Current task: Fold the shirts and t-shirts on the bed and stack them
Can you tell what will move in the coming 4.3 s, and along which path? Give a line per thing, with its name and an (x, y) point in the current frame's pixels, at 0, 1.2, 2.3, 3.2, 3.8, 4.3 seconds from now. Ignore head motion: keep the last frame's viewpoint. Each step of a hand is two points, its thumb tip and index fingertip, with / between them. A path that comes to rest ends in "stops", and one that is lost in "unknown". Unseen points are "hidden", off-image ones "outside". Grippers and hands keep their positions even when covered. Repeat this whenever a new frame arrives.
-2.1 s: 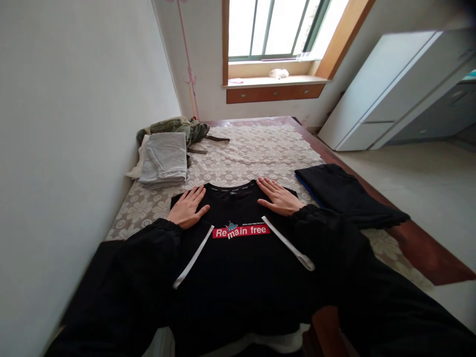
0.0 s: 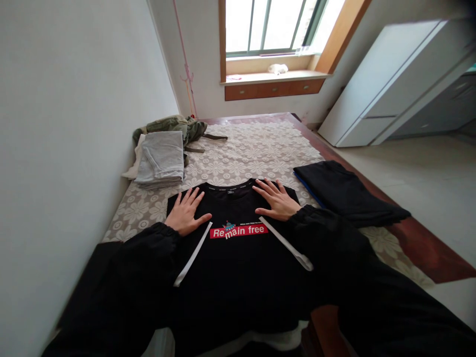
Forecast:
left hand: (210, 215)/(205, 193) (205, 206)/(197, 193) (170, 199)/(167, 202) (173, 196)/(172, 195) (178, 195)/(179, 193) (201, 208)/(205, 194)
right hand: (255, 211)/(251, 187) (259, 200)/(260, 184) (290, 188)/(291, 190) (287, 186)/(285, 185) (274, 188)/(271, 186) (261, 202)/(254, 185)

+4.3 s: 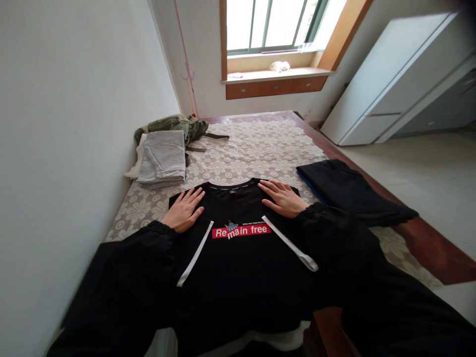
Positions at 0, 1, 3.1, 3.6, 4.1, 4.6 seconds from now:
black t-shirt with red logo and white hem: (241, 256) (241, 256) (250, 263) (240, 241) stops
left hand: (203, 208)/(207, 193) (204, 204)/(206, 194) (130, 225)/(129, 233) (170, 192)/(167, 193) stops
right hand: (264, 201)/(257, 185) (263, 203)/(257, 187) (358, 202)/(357, 201) (304, 182)/(302, 180) stops

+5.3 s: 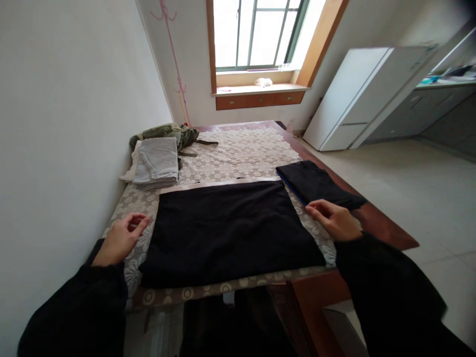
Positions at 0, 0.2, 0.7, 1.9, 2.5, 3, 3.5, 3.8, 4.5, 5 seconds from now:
left hand: (152, 221)/(147, 221) (147, 265)/(142, 267) (148, 276)/(145, 272) (148, 289)/(145, 294) (147, 290)/(149, 286) (150, 293)/(149, 289) (154, 297)/(149, 289) (153, 296)/(148, 290) (143, 291)/(137, 297) (143, 296)/(127, 304)
right hand: (306, 207)/(307, 210) (324, 254)/(323, 255) (322, 263)/(319, 257) (322, 256)/(324, 260) (319, 259)/(318, 257) (318, 261)/(316, 258) (317, 263)/(317, 255) (315, 265)/(315, 261) (324, 257)/(328, 264) (325, 260)/(332, 264)

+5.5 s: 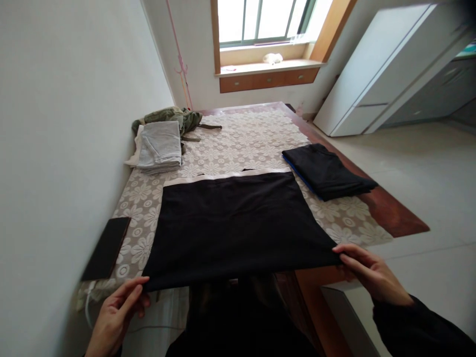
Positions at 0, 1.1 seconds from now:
left hand: (144, 288)/(144, 281) (131, 231)/(132, 228)
right hand: (341, 257)/(336, 251) (341, 199)/(329, 197)

